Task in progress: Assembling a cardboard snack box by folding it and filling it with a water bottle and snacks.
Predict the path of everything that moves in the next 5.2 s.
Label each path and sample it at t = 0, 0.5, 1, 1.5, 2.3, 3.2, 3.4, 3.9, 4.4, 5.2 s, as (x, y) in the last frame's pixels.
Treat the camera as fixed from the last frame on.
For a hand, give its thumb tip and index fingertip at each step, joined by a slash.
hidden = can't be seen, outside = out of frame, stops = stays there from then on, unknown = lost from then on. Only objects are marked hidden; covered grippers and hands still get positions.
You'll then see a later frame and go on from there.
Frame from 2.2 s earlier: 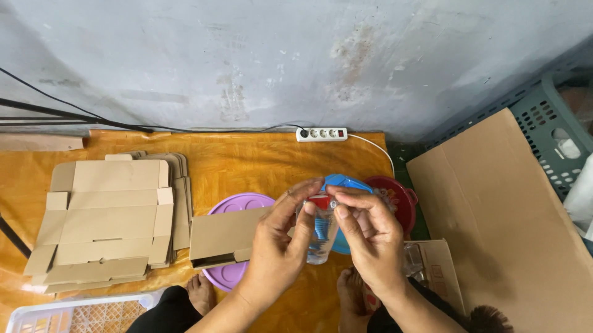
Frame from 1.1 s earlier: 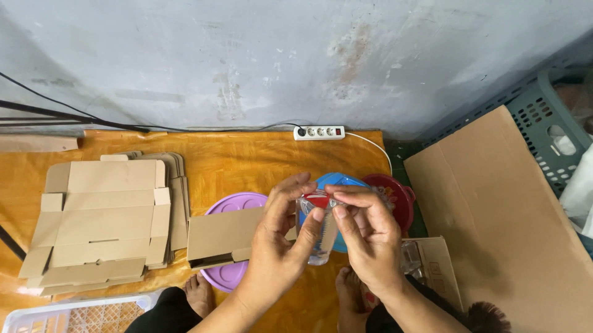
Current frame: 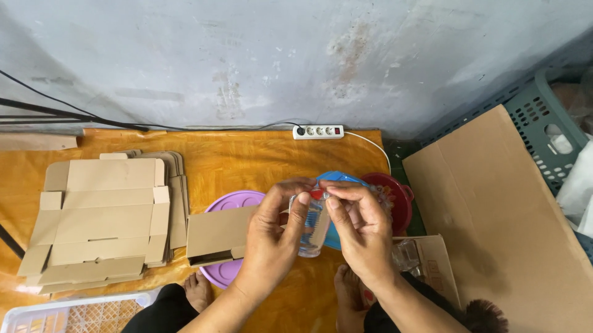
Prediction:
clear sealed water cup with red label: (311, 225) (311, 219) (312, 220) (312, 222) (307, 190) (304, 188) (304, 198) (305, 205) (313, 206) (310, 199)
left hand: (305, 198)/(314, 194) (309, 201)/(309, 187) (314, 201)/(315, 188) (306, 198)/(316, 192) (298, 192)/(291, 163) (307, 196)/(280, 159) (305, 197)/(281, 158) (316, 205)/(291, 167) (328, 222)/(296, 172) (321, 216)/(293, 175)
right hand: (331, 203)/(328, 195) (331, 202)/(324, 185) (332, 200)/(330, 193) (329, 201)/(327, 193) (303, 216)/(317, 174) (308, 218)/(322, 176) (331, 198)/(330, 165) (332, 193)/(322, 189) (328, 199)/(311, 184) (303, 200)/(322, 163)

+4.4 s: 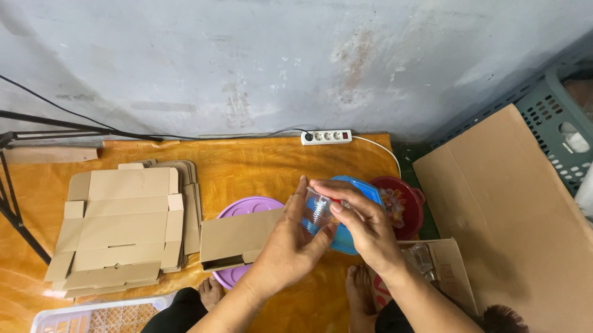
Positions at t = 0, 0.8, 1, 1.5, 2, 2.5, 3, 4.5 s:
clear sealed water cup with red label: (320, 211) (318, 204) (314, 201) (339, 198) (325, 224) (286, 236) (283, 240) (295, 245)
left hand: (334, 226)/(303, 179) (328, 221)/(300, 181) (321, 222)/(290, 172) (266, 270)/(261, 214) (240, 231)/(246, 221) (232, 222)/(239, 220) (235, 225)/(245, 221) (230, 232)/(239, 231)
right hand: (334, 204)/(316, 190) (310, 206)/(327, 169) (309, 207)/(323, 173) (337, 187)/(333, 179) (316, 239)/(314, 209) (287, 252)/(279, 224) (286, 252)/(279, 228) (322, 241)/(319, 216)

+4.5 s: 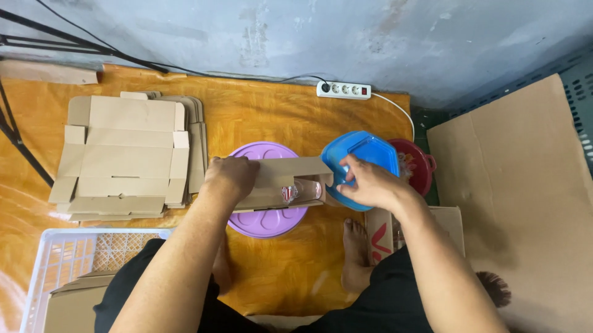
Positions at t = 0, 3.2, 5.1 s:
folded brown cardboard snack box: (269, 183) (254, 185) (254, 185)
right hand: (341, 192)/(339, 167) (391, 162)/(388, 162) (383, 169)/(379, 166)

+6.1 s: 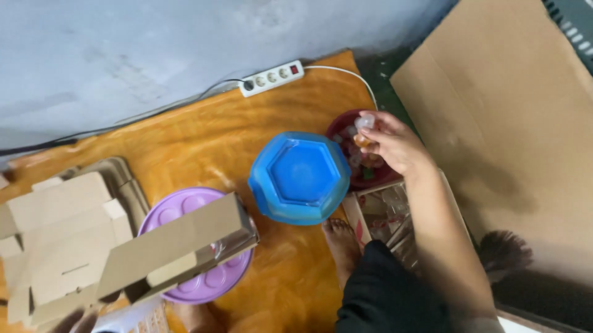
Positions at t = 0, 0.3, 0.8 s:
folded brown cardboard snack box: (179, 250) (179, 250) (204, 229)
handful of small jelly cups: (364, 130) (311, 220) (227, 276)
left hand: outside/(107, 291) (162, 302)/(154, 242) (139, 261)/(165, 239)
right hand: (362, 134)/(361, 116) (307, 232)/(293, 196) (215, 279)/(225, 254)

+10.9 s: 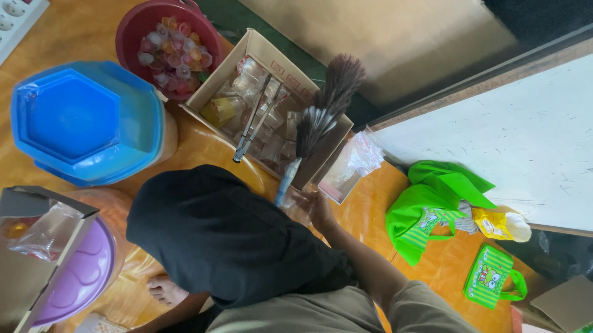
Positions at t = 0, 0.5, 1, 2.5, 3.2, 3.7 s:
small clear plastic bag: (298, 205) (312, 205) (158, 241) (116, 273) (110, 257) (101, 260)
right hand: (310, 194)/(304, 193) (331, 196)/(328, 194) (152, 259)/(172, 248) (117, 271)/(112, 266) (127, 251)/(109, 241) (90, 262)/(63, 240)

